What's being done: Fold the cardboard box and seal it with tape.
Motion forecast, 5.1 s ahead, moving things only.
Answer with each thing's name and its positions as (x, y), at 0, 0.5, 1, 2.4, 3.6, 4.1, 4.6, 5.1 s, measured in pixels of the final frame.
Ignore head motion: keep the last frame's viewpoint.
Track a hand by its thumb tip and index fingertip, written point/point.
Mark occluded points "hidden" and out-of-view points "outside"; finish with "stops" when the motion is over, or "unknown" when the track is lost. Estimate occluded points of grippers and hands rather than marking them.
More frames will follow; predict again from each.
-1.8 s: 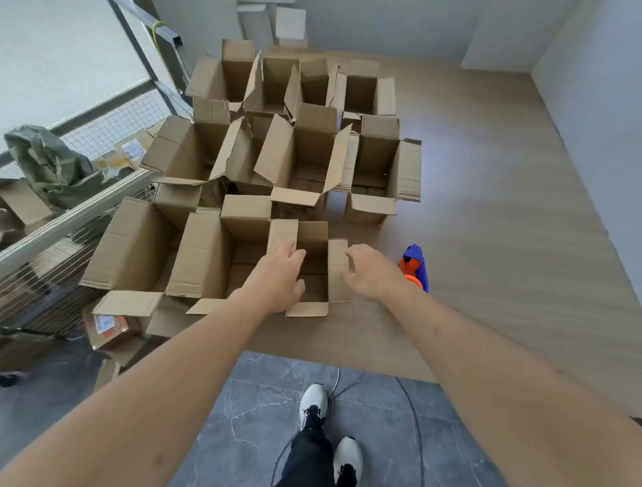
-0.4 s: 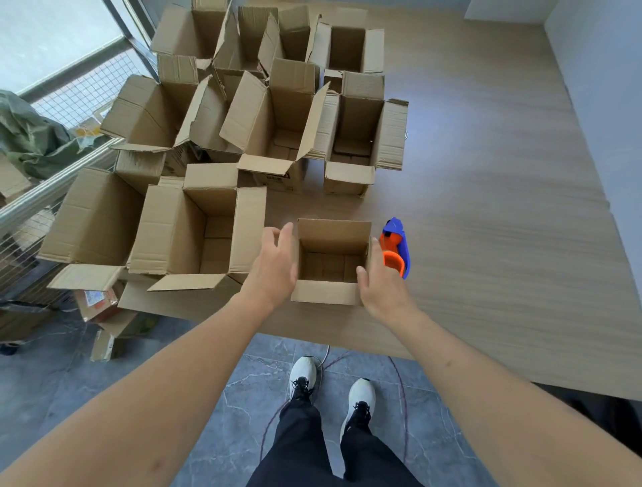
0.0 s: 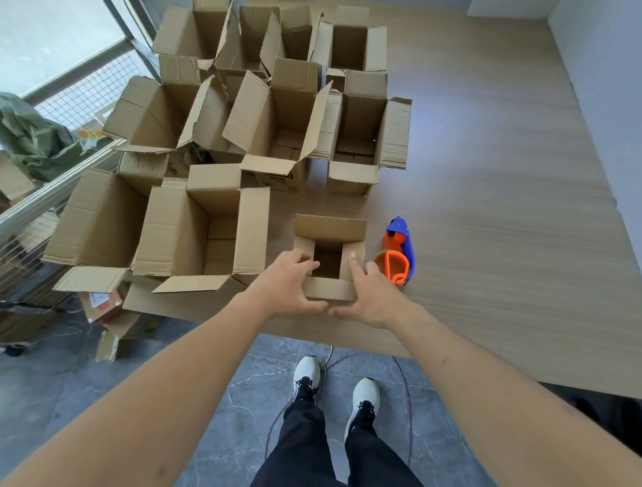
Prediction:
small cardboard box: (329, 259) (333, 247) (332, 258) (384, 303) (414, 295) (411, 295) (370, 286) (370, 294)
blue and orange tape dispenser: (396, 252) (396, 252) (396, 252) (419, 260) (371, 239) (373, 239) (356, 243) (356, 272)
left hand: (327, 303)/(317, 258) (314, 266)/(306, 209) (316, 267)/(324, 237) (411, 268)/(420, 264) (351, 265)/(349, 247) (366, 257)/(369, 215) (340, 266)/(356, 213) (325, 285)/(364, 236)
right hand: (329, 306)/(353, 251) (350, 264)/(353, 262) (351, 269)/(358, 235) (394, 312)/(397, 282) (423, 308)/(429, 277) (420, 308)/(428, 278) (378, 291)/(382, 262) (373, 296)/(379, 259)

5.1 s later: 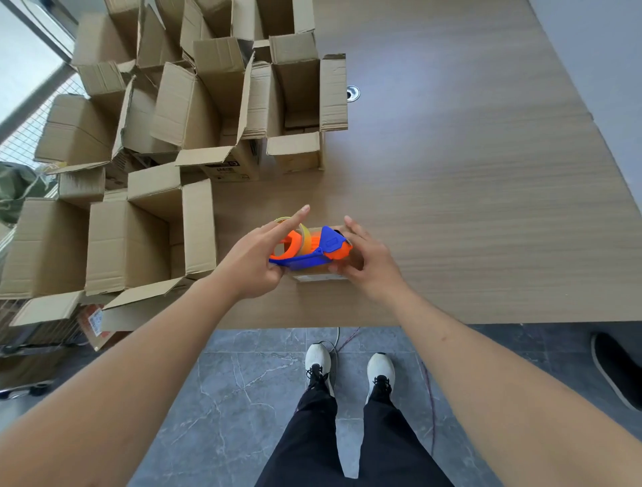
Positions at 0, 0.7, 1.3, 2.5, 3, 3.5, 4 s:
left hand: (280, 267)/(304, 207) (276, 264)/(312, 215) (306, 257)/(325, 222) (311, 256)/(334, 224) (311, 259)/(334, 225) (312, 257)/(335, 223) (313, 254)/(335, 222)
right hand: (333, 268)/(334, 229) (345, 238)/(338, 232) (362, 239)/(358, 238) (385, 256)/(381, 257) (368, 257)/(366, 255) (372, 255)/(382, 233) (355, 267)/(366, 250)

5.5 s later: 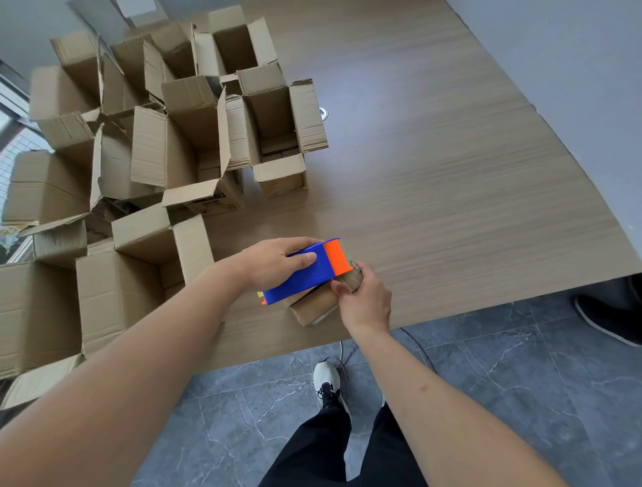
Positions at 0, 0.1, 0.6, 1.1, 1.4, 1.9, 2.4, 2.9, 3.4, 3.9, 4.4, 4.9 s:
small cardboard box: (323, 297) (324, 296) (327, 289) (328, 296) (337, 283) (347, 268) (350, 268) (377, 257) (372, 256) (370, 251) stops
blue and orange tape dispenser: (306, 271) (307, 271) (302, 278) (307, 277) (303, 276) (305, 277) (293, 271) (272, 278) (290, 281) (297, 290) (301, 287) (294, 303)
left hand: (311, 252)/(321, 240) (314, 251)/(323, 242) (304, 255)/(314, 249) (317, 255)/(322, 252) (309, 254)/(316, 250) (323, 264)/(337, 250) (311, 279)/(326, 246) (287, 286)/(301, 253) (311, 284)/(317, 252) (319, 285)/(321, 255) (332, 272)/(329, 254) (319, 287)/(313, 271)
right hand: (334, 281)/(348, 267) (339, 279)/(350, 264) (339, 275)/(352, 259) (352, 309)/(330, 251) (354, 298)/(344, 245) (364, 294)/(354, 239) (371, 293)/(361, 238) (403, 282)/(394, 229) (406, 272)/(394, 216) (335, 263)/(365, 222) (335, 266)/(362, 224) (335, 270)/(356, 225)

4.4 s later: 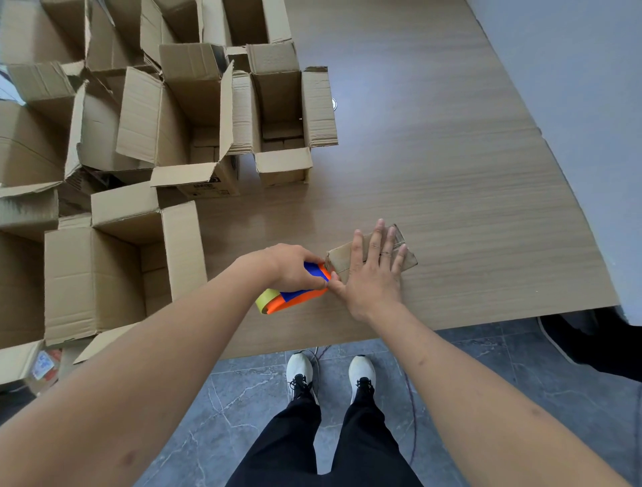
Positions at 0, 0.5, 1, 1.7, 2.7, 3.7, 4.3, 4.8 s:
small cardboard box: (371, 257) (368, 255) (361, 244) (319, 252) (314, 272) stops
blue and orange tape dispenser: (294, 289) (283, 304) (282, 256) (281, 265) (237, 283) (237, 298) (256, 337) (267, 319)
left hand: (328, 278)/(325, 257) (312, 291)/(306, 272) (294, 267)/(279, 218) (293, 291)/(278, 229) (244, 304)/(241, 242) (241, 325)/(250, 256) (258, 351)/(268, 292) (270, 332)/(271, 281)
right hand: (331, 271)/(363, 230) (330, 274)/(356, 230) (333, 281)/(338, 225) (318, 274)/(301, 231) (265, 255)/(259, 258) (273, 263)/(268, 263) (360, 272)/(362, 274) (348, 272)/(349, 272)

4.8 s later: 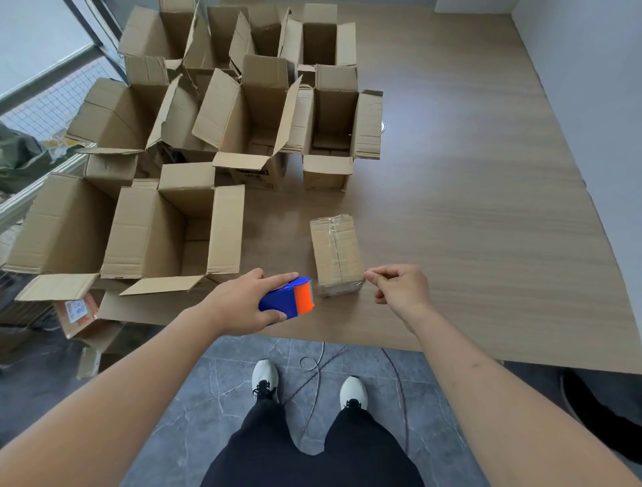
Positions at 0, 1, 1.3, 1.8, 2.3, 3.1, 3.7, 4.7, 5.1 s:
small cardboard box: (336, 255) (331, 245) (331, 246) (331, 246) (352, 249) (331, 245) (334, 249) (334, 249) (335, 242)
blue and orange tape dispenser: (285, 299) (283, 301) (291, 302) (274, 291) (283, 295) (286, 301) (301, 300) (285, 281) (291, 280)
left hand: (285, 311)/(295, 267) (284, 312)/(292, 271) (297, 304)/(300, 272) (282, 290)/(278, 262) (285, 307)/(288, 259) (282, 316)/(297, 274) (295, 307)/(316, 266) (291, 276)/(313, 253) (297, 275)/(320, 252)
right hand: (367, 275)/(367, 275) (325, 282)/(322, 250) (325, 282)/(321, 251) (325, 285)/(322, 253) (349, 266)/(335, 249) (339, 275)/(318, 266) (337, 278)/(337, 281) (361, 276)/(359, 277) (342, 276)/(344, 245)

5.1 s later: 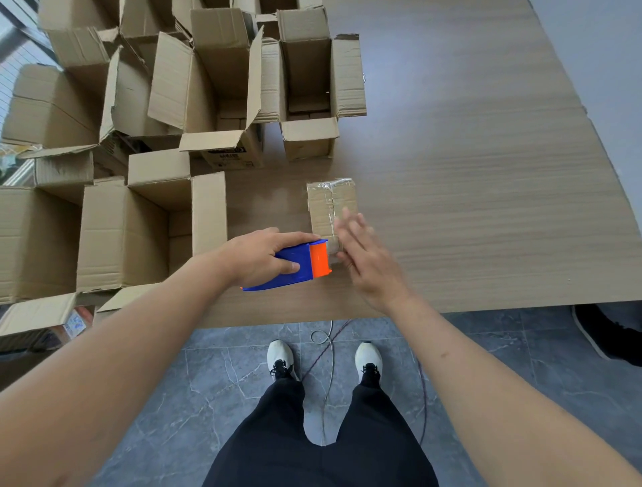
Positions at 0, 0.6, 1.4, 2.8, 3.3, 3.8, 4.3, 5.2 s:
small cardboard box: (333, 216) (332, 217) (332, 222) (329, 220) (332, 219) (337, 220) (341, 218) (355, 231)
blue and orange tape dispenser: (292, 265) (290, 276) (287, 285) (286, 251) (272, 261) stops
left hand: (297, 258)/(318, 230) (295, 271)/(306, 235) (295, 274)/(298, 245) (297, 259)/(283, 225) (335, 264)/(332, 253) (326, 261)/(334, 249) (328, 258)/(338, 247) (344, 275)/(355, 242)
right hand: (345, 251)/(342, 218) (368, 251)/(337, 222) (372, 248)/(339, 224) (318, 280)/(338, 230) (354, 276)/(339, 227) (369, 255)/(367, 228) (380, 251)/(373, 233) (387, 222)/(370, 204)

